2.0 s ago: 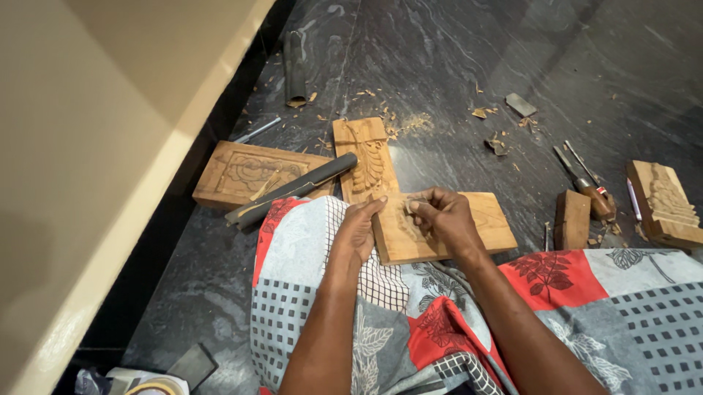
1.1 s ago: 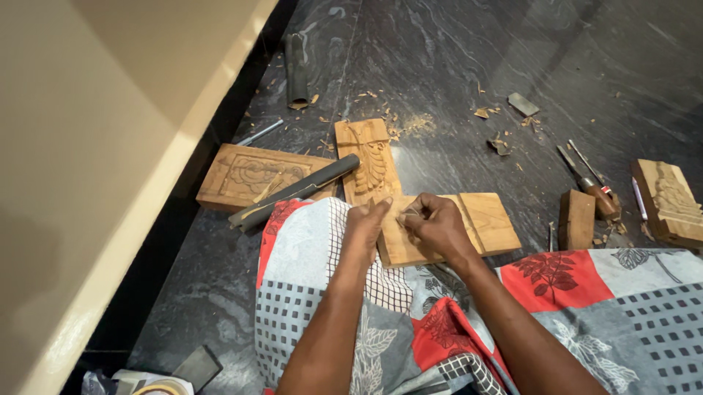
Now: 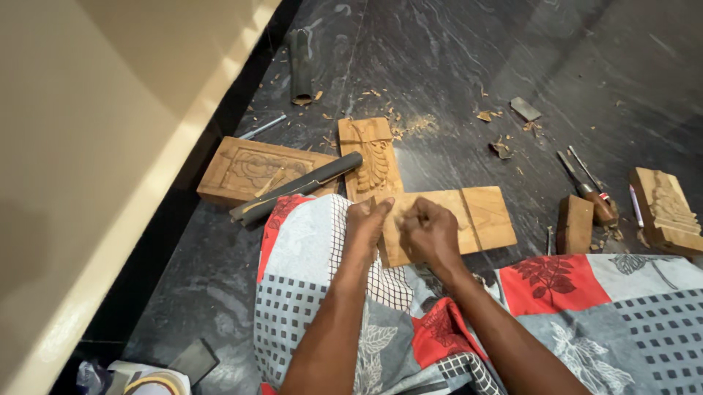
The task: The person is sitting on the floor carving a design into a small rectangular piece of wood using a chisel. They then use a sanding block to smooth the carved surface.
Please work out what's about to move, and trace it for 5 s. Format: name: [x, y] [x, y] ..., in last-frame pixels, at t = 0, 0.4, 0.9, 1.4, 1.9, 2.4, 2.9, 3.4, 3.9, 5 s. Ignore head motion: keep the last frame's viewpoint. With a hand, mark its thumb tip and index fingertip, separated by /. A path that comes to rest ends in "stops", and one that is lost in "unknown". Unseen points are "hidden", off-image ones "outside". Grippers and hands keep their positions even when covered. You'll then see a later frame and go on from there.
light wooden block with shallow carving and cross groove: [445, 224] [447, 222] [447, 224] [445, 220] [442, 219] [445, 219] [445, 216] [437, 210] [440, 209] [450, 212]
small worn sandpaper scrap: [404, 221] [406, 220] [407, 225] [405, 220] [423, 209] [400, 213] [402, 219] [427, 204] [403, 217] [525, 199]
right hand: [401, 215]/[409, 225] [399, 217]/[410, 226] [406, 216]/[411, 226] [399, 213]/[409, 225] [424, 208]/[428, 209] [400, 213]/[409, 219] [394, 221]/[404, 227] [427, 202]/[430, 203] [397, 216]/[407, 221] [520, 198]/[522, 202]

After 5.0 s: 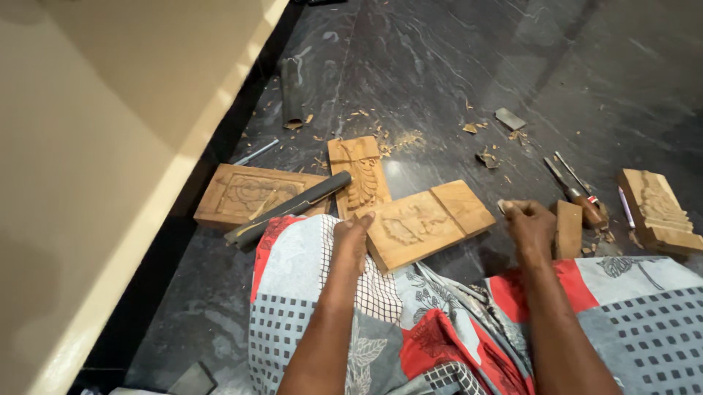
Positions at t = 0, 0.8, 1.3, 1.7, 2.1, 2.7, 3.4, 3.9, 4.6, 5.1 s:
light wooden block with shallow carving and cross groove: [424, 224] [487, 225] stops
long rolled dark sandpaper sheet: [291, 207] [291, 207] [311, 204] [531, 172] [477, 213] [481, 220] [502, 223] [509, 219] [498, 191] [504, 183]
small worn sandpaper scrap: [504, 206] [526, 184] stops
left hand: [371, 216]/[372, 214] [362, 211]/[337, 194] [342, 196]/[335, 183] [547, 201]/[518, 166] [500, 187]/[494, 197] [503, 205]/[490, 209] [524, 215]/[519, 205] [530, 218]/[525, 200] [511, 184]/[503, 175] [523, 175]/[512, 168]
right hand: [504, 204]/[507, 209] [569, 227]/[581, 222] [562, 244]/[563, 249] [528, 239]/[535, 211] [500, 243]/[500, 239] [512, 235]/[504, 226] [529, 222]/[516, 236] [533, 216]/[520, 220] [513, 227]/[512, 228] [507, 235]/[508, 236]

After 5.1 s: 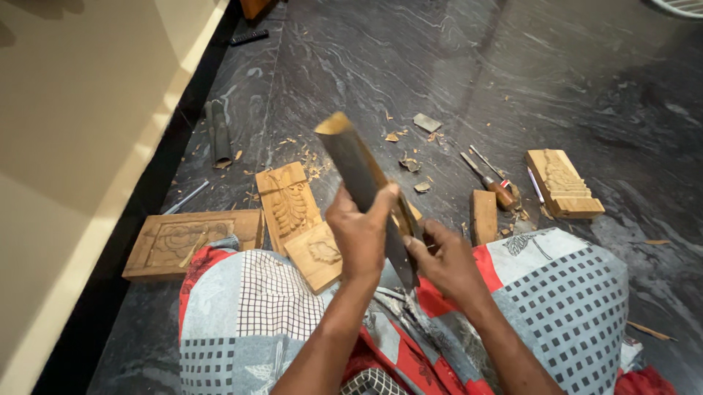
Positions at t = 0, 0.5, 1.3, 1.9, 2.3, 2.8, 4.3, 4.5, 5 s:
long rolled dark sandpaper sheet: [373, 197] [371, 183] [193, 227] [182, 243] stops
torn dark sandpaper piece with brown backing: hidden [415, 213] [468, 213] [399, 234] [402, 252] [397, 260] [377, 241] [384, 250] [374, 249]
left hand: [392, 187]/[383, 182] [383, 207]/[378, 190] [204, 235]/[185, 233] [386, 238]/[389, 229] [371, 234]/[377, 226] [395, 260]/[398, 252] [381, 252]/[379, 251] [383, 251]/[383, 252] [367, 239]/[370, 237]
right hand: [410, 240]/[415, 239] [412, 234]/[410, 239] [461, 226]/[457, 217] [409, 249]/[407, 221] [412, 239]/[407, 236] [411, 244]/[394, 240] [391, 260]/[393, 252] [397, 259]/[405, 255] [392, 254]/[388, 256]

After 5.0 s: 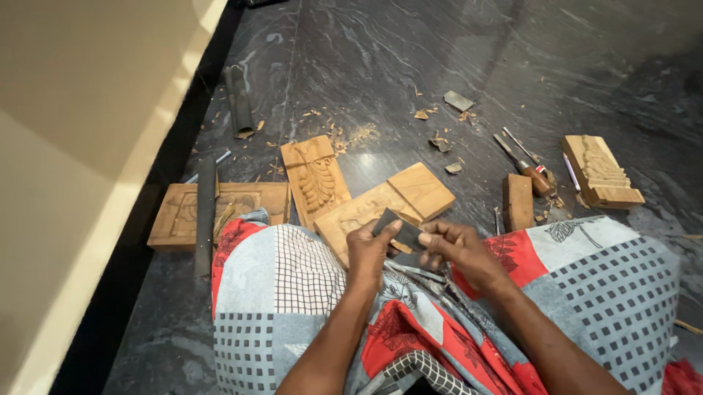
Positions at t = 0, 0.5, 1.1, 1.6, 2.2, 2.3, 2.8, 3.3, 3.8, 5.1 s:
torn dark sandpaper piece with brown backing: [404, 234] [417, 244] [418, 240] [420, 238] [421, 238] [420, 239] [421, 239] [423, 241] [417, 243] [415, 233]
left hand: [398, 223]/[400, 221] [413, 236]/[416, 238] [409, 232]/[416, 239] [410, 231]/[413, 226] [416, 238]/[416, 229] [417, 240]/[415, 227] [416, 247]/[424, 224] [413, 239]/[416, 235] [408, 229]/[414, 234] [408, 225]/[410, 219]
right hand: [423, 239]/[418, 242] [431, 237]/[426, 229] [423, 236]/[427, 231] [431, 230]/[426, 229] [433, 223]/[434, 220] [431, 225]/[432, 223] [433, 229]/[434, 223] [437, 226]/[435, 222] [424, 234]/[427, 230] [452, 210]/[428, 221]

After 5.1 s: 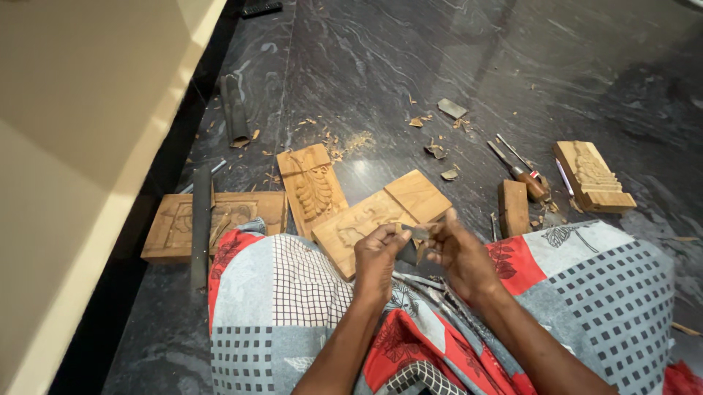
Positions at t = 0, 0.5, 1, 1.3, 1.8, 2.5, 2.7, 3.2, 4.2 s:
torn dark sandpaper piece with brown backing: [414, 241] [409, 241] [412, 244] [410, 245] [403, 244] [415, 252] [417, 253] [433, 235] [455, 224]
left hand: [407, 233]/[409, 227] [406, 236]/[409, 227] [410, 241]/[408, 227] [409, 240]/[409, 232] [400, 237]/[399, 227] [413, 245]/[416, 245] [407, 246]/[412, 247] [422, 249]/[429, 248] [362, 231]/[345, 221]
right hand: [450, 218]/[426, 229] [425, 238]/[420, 230] [424, 241]/[421, 236] [425, 248]/[425, 233] [477, 215]/[472, 213] [425, 237]/[424, 238] [425, 234]/[424, 239] [444, 225]/[440, 221] [446, 224]/[448, 220]

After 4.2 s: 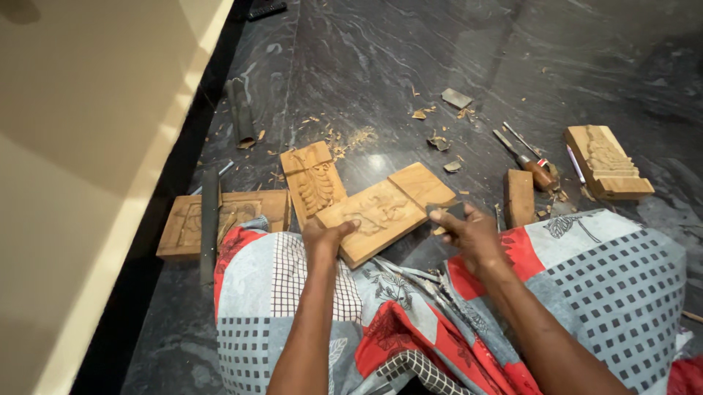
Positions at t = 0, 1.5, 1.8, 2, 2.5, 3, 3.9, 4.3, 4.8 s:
light wooden block with shallow carving and cross groove: [386, 212] [404, 215] [404, 211] [401, 213] [403, 211] [397, 210] [398, 213] [398, 213] [389, 207]
torn dark sandpaper piece with brown backing: [444, 214] [433, 227] [434, 227] [435, 206] [434, 227] [430, 215] [432, 205] [433, 209] [424, 217]
left hand: [355, 226]/[340, 216] [384, 230]/[389, 232] [383, 229]/[386, 232] [383, 229]/[387, 234] [384, 227]/[387, 232] [381, 228]/[386, 234] [381, 230]/[384, 234] [381, 229]/[384, 234] [375, 228]/[380, 232]
right hand: [435, 214]/[437, 211] [431, 219]/[436, 222] [433, 214]/[438, 217] [438, 209]/[443, 210] [432, 214]/[439, 217] [429, 208]/[434, 212] [434, 205]/[440, 206] [434, 206]/[439, 208] [419, 208]/[424, 210]

